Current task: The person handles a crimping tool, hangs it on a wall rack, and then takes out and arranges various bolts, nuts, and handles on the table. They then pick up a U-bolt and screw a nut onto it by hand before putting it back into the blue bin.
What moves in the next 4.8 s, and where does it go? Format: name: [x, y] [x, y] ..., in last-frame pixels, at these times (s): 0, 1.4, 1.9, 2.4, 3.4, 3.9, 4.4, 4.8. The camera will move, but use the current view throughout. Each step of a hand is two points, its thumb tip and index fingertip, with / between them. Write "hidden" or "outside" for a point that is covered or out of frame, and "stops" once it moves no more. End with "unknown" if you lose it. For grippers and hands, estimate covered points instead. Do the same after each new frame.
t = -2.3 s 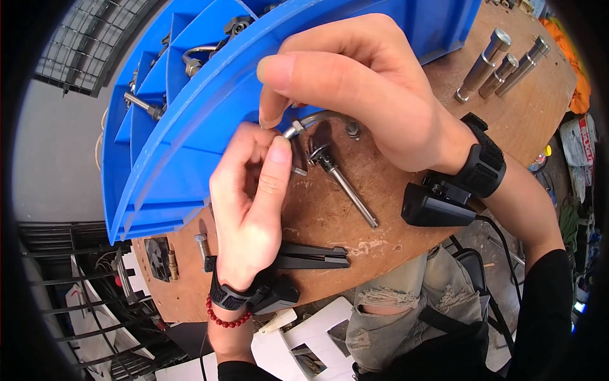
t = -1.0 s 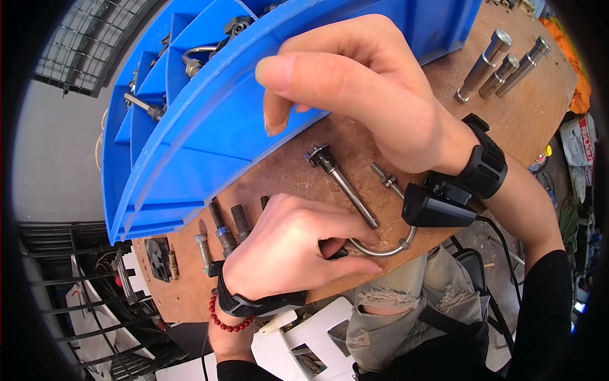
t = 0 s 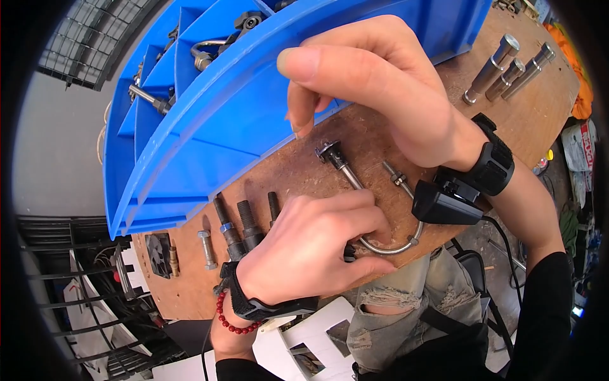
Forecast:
steel U-bolt with nuts: [407, 244] [322, 121] [365, 201] [409, 249] [408, 246] [359, 120] [347, 124] [351, 127]
left hand: [387, 261]/[376, 240] [272, 135]/[293, 146] [268, 136]/[295, 146] [289, 139]/[300, 148] [384, 266]/[369, 243] [287, 140]/[301, 159] [286, 140]/[299, 152] [296, 141]/[314, 156]
right hand: [292, 67]/[302, 122] outside/[320, 105] [303, 35]/[291, 108] [313, 39]/[300, 111] [322, 3]/[340, 95] [324, 17]/[332, 101] [309, 52]/[298, 115] [316, 53]/[304, 116]

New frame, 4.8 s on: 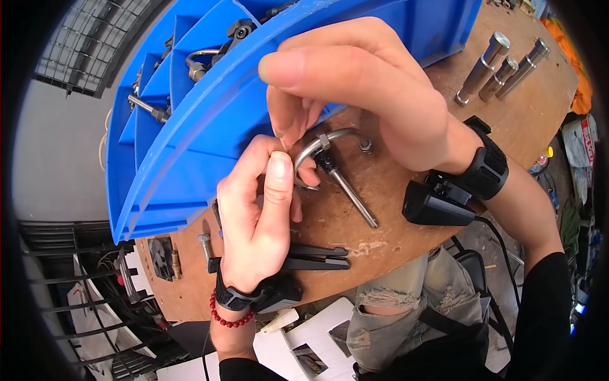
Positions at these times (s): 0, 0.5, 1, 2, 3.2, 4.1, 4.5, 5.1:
steel U-bolt with nuts: [320, 143] [377, 236] [391, 240] [383, 237] [347, 179] [307, 135] [306, 154] [379, 235]
left hand: [283, 151]/[302, 163] [290, 155]/[310, 185] [359, 217]/[341, 218] [356, 226]/[338, 219] [335, 193]/[315, 192] [285, 149]/[281, 157] [266, 147]/[285, 159] [268, 150]/[287, 152]
right hand: [286, 73]/[286, 129] [288, 64]/[285, 130] [283, 67]/[287, 134] [284, 39]/[268, 110] [286, 36]/[264, 108] [322, 53]/[222, 78] [330, 56]/[224, 85] [342, 64]/[220, 72]

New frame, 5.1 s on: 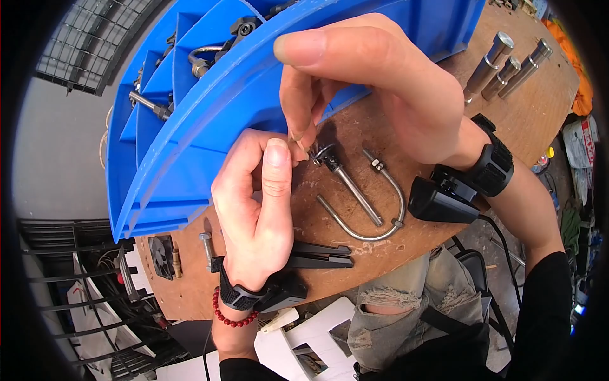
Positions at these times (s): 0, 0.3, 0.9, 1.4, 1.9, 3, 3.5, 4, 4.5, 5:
steel locking pin with black head and ring: [348, 183] [348, 183] [348, 183] [336, 193] [330, 182] [360, 194] [346, 178] [351, 176] [355, 178] [357, 177]
left hand: [273, 146]/[291, 149] [290, 144]/[295, 157] [313, 155]/[304, 151] [303, 156]/[298, 155] [302, 160]/[296, 157] [324, 195]/[316, 168] [313, 168]/[297, 155] [315, 169]/[303, 158] [318, 171]/[311, 159] [322, 173]/[312, 162]
right hand: [353, 57]/[229, 63] [354, 61]/[231, 60] [307, 61]/[244, 92] [303, 62]/[259, 109] [283, 73]/[297, 142] [269, 114]/[316, 154] [285, 99]/[323, 126] [295, 98]/[334, 115] [296, 103]/[323, 120] [295, 109]/[321, 131]

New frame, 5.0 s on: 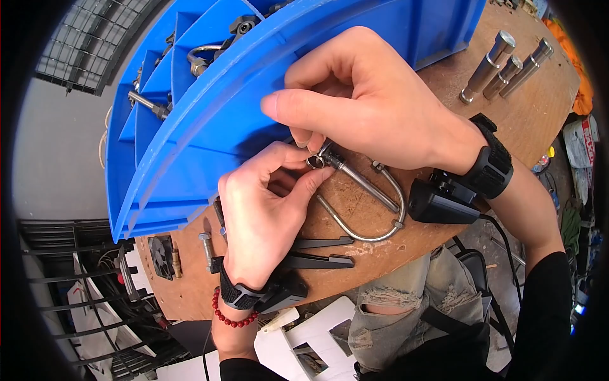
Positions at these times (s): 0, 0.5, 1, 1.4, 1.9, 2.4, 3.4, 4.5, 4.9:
steel locking pin with black head and ring: [357, 177] [342, 189] [340, 189] [341, 189] [339, 191] [335, 192] stops
thick steel shoulder bolt: [487, 67] [487, 67] [487, 67] [487, 67] [487, 67] [487, 67] [483, 72] outside outside
left hand: [321, 173]/[312, 161] [309, 166]/[309, 155] [311, 165]/[307, 152] [317, 165]/[305, 153] [324, 161]/[309, 155] [316, 165]/[300, 157] [313, 166]/[299, 154] [307, 170]/[296, 163] [311, 167]/[297, 156]
right hand: [294, 108]/[320, 130] [294, 112]/[323, 125] [295, 112]/[325, 125] [294, 113]/[324, 125] [268, 103]/[297, 136] [271, 143]/[317, 159] [505, 57]/[498, 45] unknown

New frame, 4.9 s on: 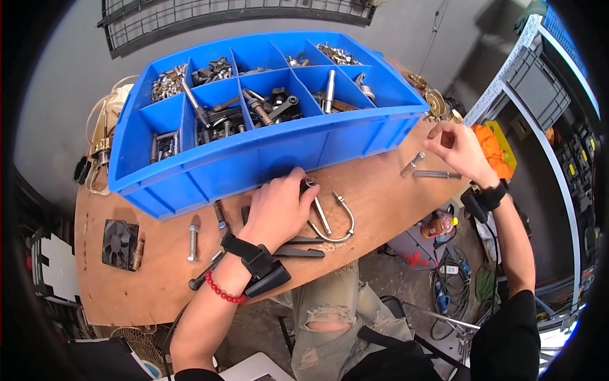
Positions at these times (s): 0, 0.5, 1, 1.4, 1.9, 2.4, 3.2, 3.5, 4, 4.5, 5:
steel U-bolt with nuts: [347, 235] [347, 235] [347, 235] [347, 235] [347, 235] [347, 235] [347, 235] [349, 235] [392, 175] [162, 143] [162, 143]
steel locking pin with black head and ring: [319, 207] [314, 208] [316, 208] [316, 208] [317, 209] [317, 207] [324, 209] [323, 209] [329, 204] [334, 195] [330, 210]
long slim steel shoulder bolt: [436, 174] [421, 179] [428, 165] [416, 155] [407, 167] [324, 78] hidden hidden hidden hidden hidden
left hand: [313, 188]/[301, 183] [316, 189]/[304, 184] [316, 189]/[303, 184] [315, 189]/[303, 181] [314, 189]/[303, 182] [313, 189]/[302, 182] [315, 194]/[298, 184] [313, 188]/[303, 180] [315, 178]/[307, 173] [316, 182]/[308, 175] [330, 179]/[331, 175]
right hand: [432, 142]/[438, 139] [422, 167]/[429, 163] [432, 148]/[434, 169] [412, 166]/[419, 155] [405, 165]/[418, 170] [343, 52]/[354, 74] [348, 154]/[370, 158] [351, 210]/[365, 210] [380, 138]/[394, 145] [225, 121]/[238, 114] [366, 84]/[378, 92]

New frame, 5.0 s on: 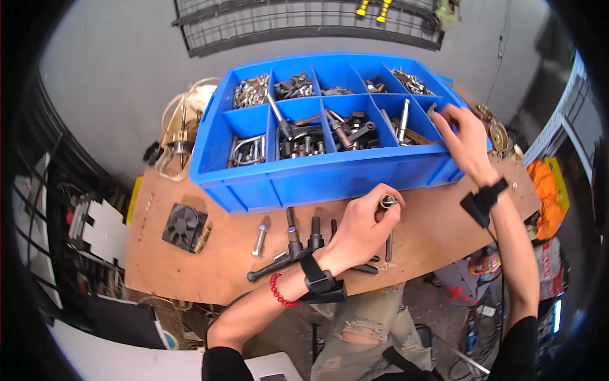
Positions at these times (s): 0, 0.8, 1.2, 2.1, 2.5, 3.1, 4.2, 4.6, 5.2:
steel locking pin with black head and ring: [389, 232] [390, 126] stops
black clamp handle with blue-banded stud: [295, 247] [295, 247] [298, 249] [246, 294] [266, 292] [194, 188] [254, 150] [254, 150] hidden
large black clamp handle: [316, 239] [316, 239] [316, 239] [331, 257] [329, 257] [444, 159] [477, 133] stops
small black clamp handle: [334, 230] [334, 230] [334, 230] [334, 230] [334, 230] [334, 230] [347, 250] [408, 202] [458, 126]
silver hex bolt with nut: [260, 241] [260, 241] [260, 241] [260, 241] [260, 241] [260, 241] [260, 239] [238, 230] hidden
left hand: [396, 206]/[397, 201] [283, 136]/[267, 126] [287, 268]/[272, 258] [242, 320]/[255, 324] [259, 324]/[269, 327] [176, 227]/[170, 231] [265, 248]/[249, 244] [244, 240]/[233, 250] [223, 143]/[210, 127]
right hand: [436, 120]/[447, 128] [430, 116]/[443, 128] [427, 114]/[442, 131] [372, 272]/[384, 258] [349, 274]/[362, 268] [487, 162]/[486, 175] [361, 260]/[373, 245] [425, 218]/[427, 206] [472, 129]/[476, 118]

